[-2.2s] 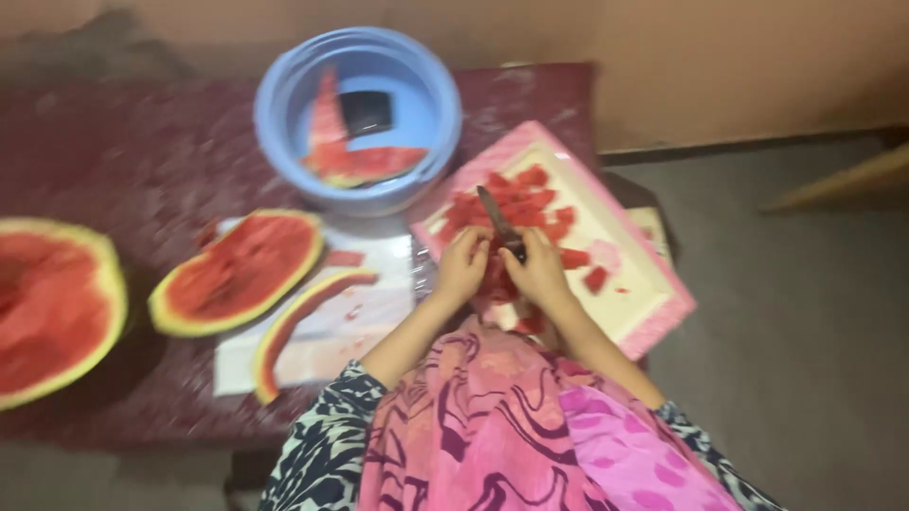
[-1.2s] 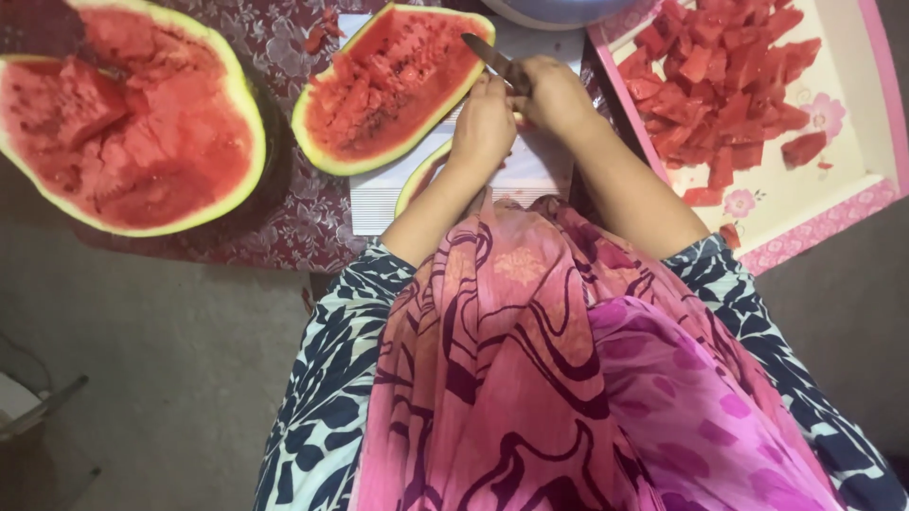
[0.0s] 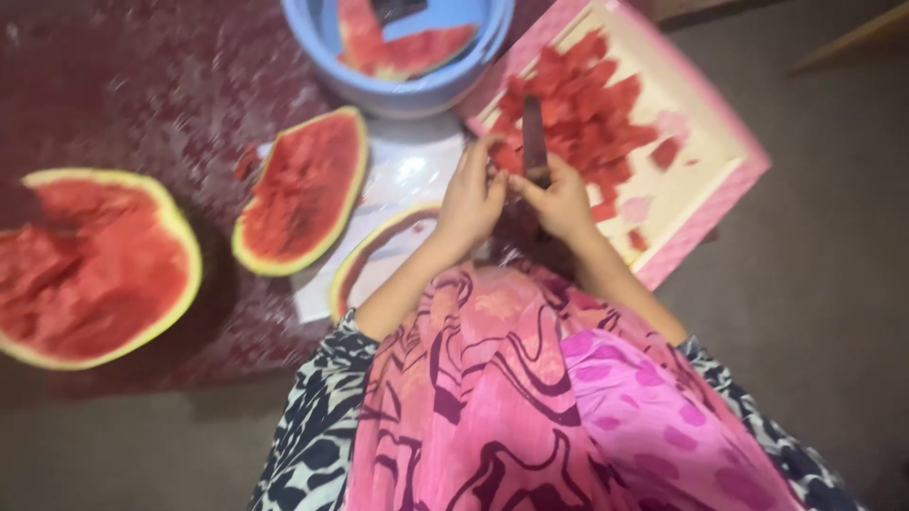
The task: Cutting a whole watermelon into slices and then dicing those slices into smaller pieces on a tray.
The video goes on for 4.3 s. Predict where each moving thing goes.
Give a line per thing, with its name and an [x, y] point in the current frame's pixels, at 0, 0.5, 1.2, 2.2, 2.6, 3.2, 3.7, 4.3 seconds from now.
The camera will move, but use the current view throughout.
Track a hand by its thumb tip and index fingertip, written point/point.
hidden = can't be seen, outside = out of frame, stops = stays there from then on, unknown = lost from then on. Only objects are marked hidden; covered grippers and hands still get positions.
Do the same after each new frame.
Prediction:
dark-handled kitchen knife: [535, 153] [663, 139] [499, 199] [450, 65] [441, 59] [415, 92] [396, 115] [455, 151]
curved watermelon rind strip: [372, 241] [372, 241] [434, 238] [397, 33] [395, 48] [406, 81] hidden hidden
large watermelon wedge: [300, 192] [300, 192] [300, 192] [300, 192] [300, 192] [300, 192] [336, 155] [348, 175]
small watermelon chunk: [507, 156] [628, 137] hidden hidden hidden hidden hidden hidden
left hand: [505, 173]/[501, 135] [634, 151]/[620, 104] [416, 263]/[396, 241] [358, 34]/[355, 3] [366, 67]/[350, 44] [422, 128]/[413, 119] [339, 204]/[311, 189] [309, 222]/[255, 210]
right hand: [512, 177]/[518, 161] [636, 148]/[645, 128] [505, 221]/[499, 184] [455, 75]/[463, 71] [440, 69]/[449, 57] [440, 99]/[450, 84] [396, 138]/[413, 101] [430, 153]/[448, 123]

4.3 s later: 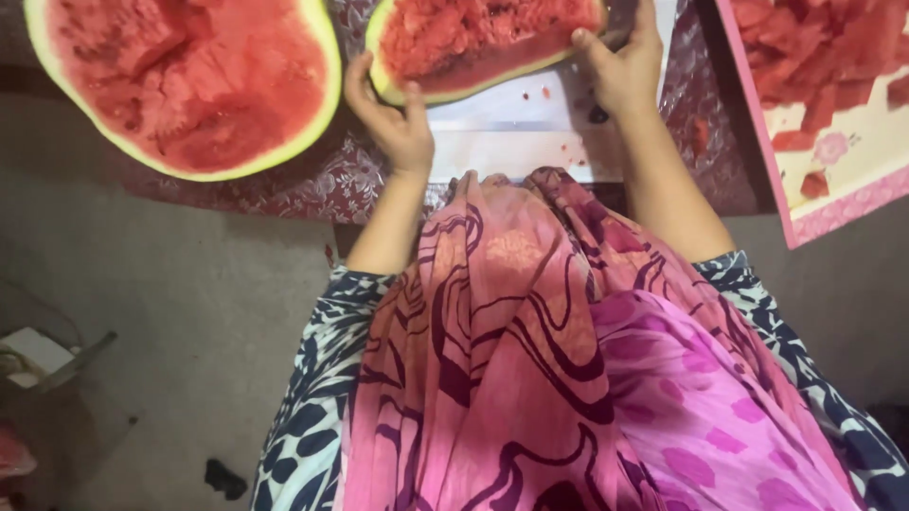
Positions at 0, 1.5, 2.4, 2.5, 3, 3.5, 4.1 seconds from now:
dark-handled kitchen knife: [614, 31] [584, 61] hidden hidden hidden hidden hidden
large watermelon wedge: [486, 40] [463, 92] [483, 76] [486, 76] [488, 71] [482, 80] [476, 43]
left hand: [419, 89]/[366, 63] [354, 96]/[371, 72] [387, 131]/[391, 80] [391, 131]/[389, 74] [416, 122]/[401, 63] [431, 129]/[409, 79] [435, 143]/[400, 90]
right hand: [580, 27]/outside [545, 87]/[576, 23] [516, 133]/[515, 118] [518, 128]/[515, 114] [514, 138]/[491, 117] [488, 148]/[474, 133] [484, 143]/[488, 187]

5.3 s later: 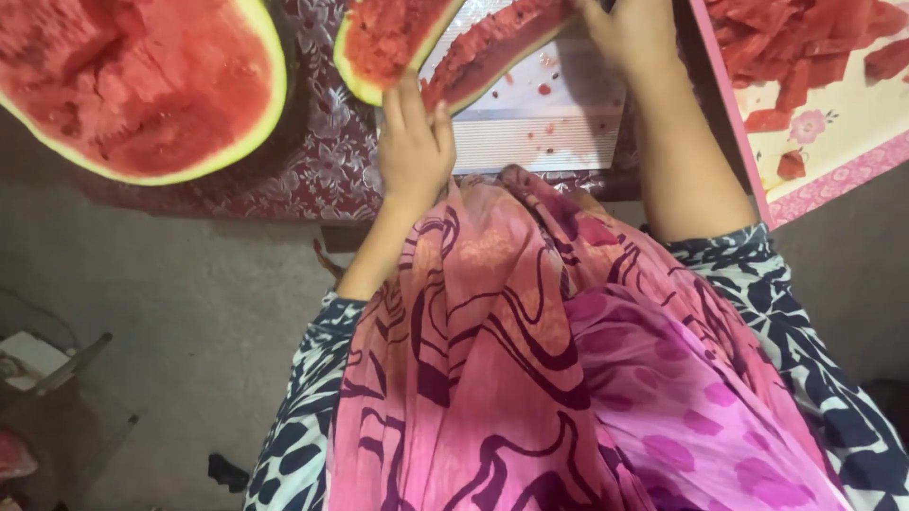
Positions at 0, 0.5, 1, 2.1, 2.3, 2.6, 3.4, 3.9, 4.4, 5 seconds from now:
dark-handled kitchen knife: hidden [605, 25] [631, 19] [608, 0] [559, 36] [546, 41] [501, 115] [486, 111] hidden hidden
thin watermelon slice with rind: [497, 50] [493, 55] [489, 68] [505, 44] [506, 45] [504, 46] [481, 68] [450, 100] [426, 54] [427, 72]
bunch of red watermelon flesh: hidden hidden hidden hidden hidden hidden hidden [550, 52] [550, 52] [582, 18]
left hand: [433, 110]/[412, 79] [404, 59]/[431, 69] [429, 91]/[470, 31] [440, 80]/[491, 36] [443, 77]/[493, 32] [449, 69]/[498, 25] [464, 64]/[488, 51] [436, 82]/[438, 46] [411, 67]/[411, 28] [555, 74]/[577, 32]

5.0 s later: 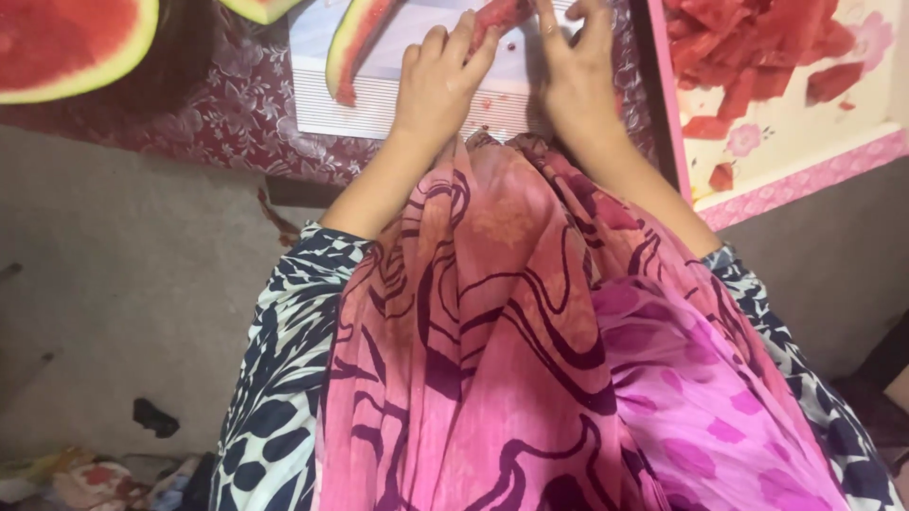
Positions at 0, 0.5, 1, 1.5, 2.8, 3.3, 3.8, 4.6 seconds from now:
dark-handled kitchen knife: hidden [530, 24] [491, 41] [474, 50] [430, 58] [436, 76] [445, 68] [459, 56]
bunch of red watermelon flesh: [500, 17] [503, 15] [470, 22] [464, 31] [422, 62] [427, 59] [444, 46] [431, 32]
left hand: [469, 69]/[492, 30] [493, 66]/[498, 28] [467, 56]/[481, 14] [443, 68]/[456, 32] [424, 81]/[395, 43] [414, 82]/[398, 48] [434, 71]/[417, 27] [432, 54]/outside
right hand: [552, 57]/outside [551, 63]/[540, 0] [514, 74]/[502, 17] [493, 85]/[481, 30] [463, 105]/[436, 60] [473, 104]/[447, 67] [549, 33]/[552, 35] [459, 78]/[473, 23]

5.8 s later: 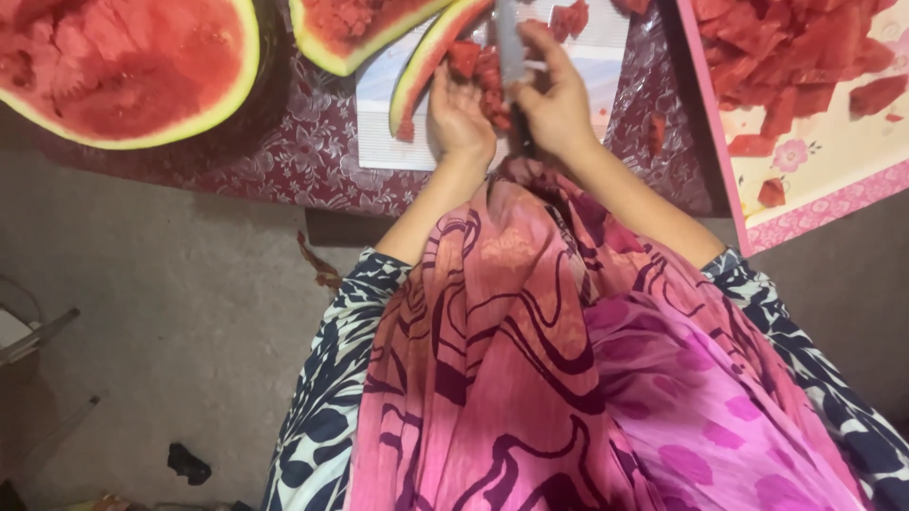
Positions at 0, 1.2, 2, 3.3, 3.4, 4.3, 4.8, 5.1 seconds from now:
dark-handled kitchen knife: [511, 68] [523, 81] [701, 35] [573, 30] [580, 19] [542, 82] [524, 100] [519, 99]
bunch of red watermelon flesh: [483, 78] [490, 67] [677, 25] [692, 39] [692, 39] hidden hidden hidden
handful of watermelon cubes: [568, 20] [568, 20] [568, 20] [568, 20] [568, 20] [511, 61] [516, 61] [507, 58]
left hand: [434, 74]/[445, 50] [461, 65]/[461, 27] [641, 21]/outside [476, 44]/[485, 18] [439, 65]/[437, 39] [522, 52]/[510, 42] [497, 53]/[505, 43] [472, 51]/[503, 45]
right hand: [511, 88]/[522, 25] [516, 94]/[533, 44] [685, 60]/[726, 6] [585, 52]/[587, 14] [588, 45]/[590, 2] [542, 82]/[554, 48] [513, 98]/[528, 60] [519, 92]/[532, 52]

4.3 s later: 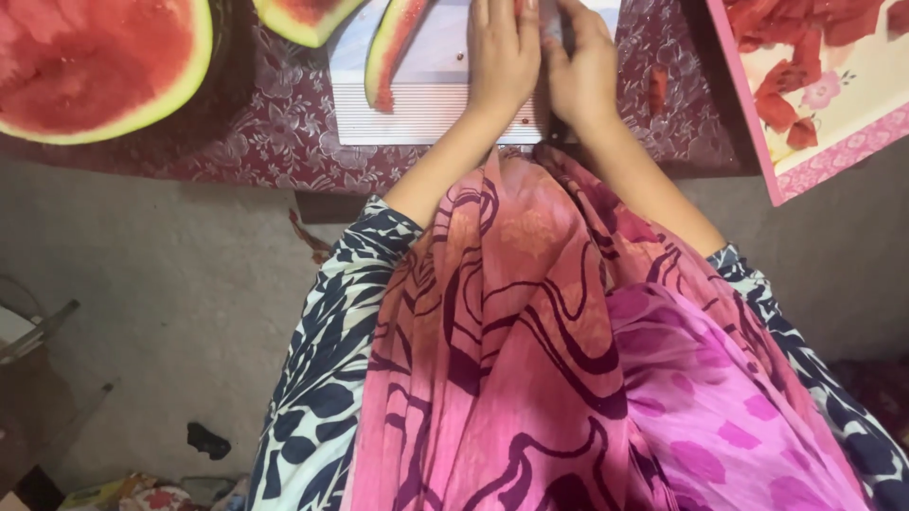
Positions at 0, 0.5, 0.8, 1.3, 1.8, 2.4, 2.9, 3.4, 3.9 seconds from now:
dark-handled kitchen knife: [551, 35] [532, 57] [528, 56] [618, 0] outside outside [540, 22] [527, 44] outside
handful of watermelon cubes: [525, 6] [528, 11] [515, 8] outside outside outside hidden hidden hidden
small watermelon cube: outside outside outside outside outside outside outside [504, 26] outside
left hand: [530, 1]/outside [502, 4]/outside [475, 2]/outside outside outside outside [434, 29]/[411, 1] [509, 34]/outside [639, 11]/outside
right hand: [552, 36]/outside [520, 56]/[536, 10] [527, 47]/[542, 1] [609, 5]/outside outside outside [544, 32]/outside [529, 61]/[531, 19] [636, 19]/outside

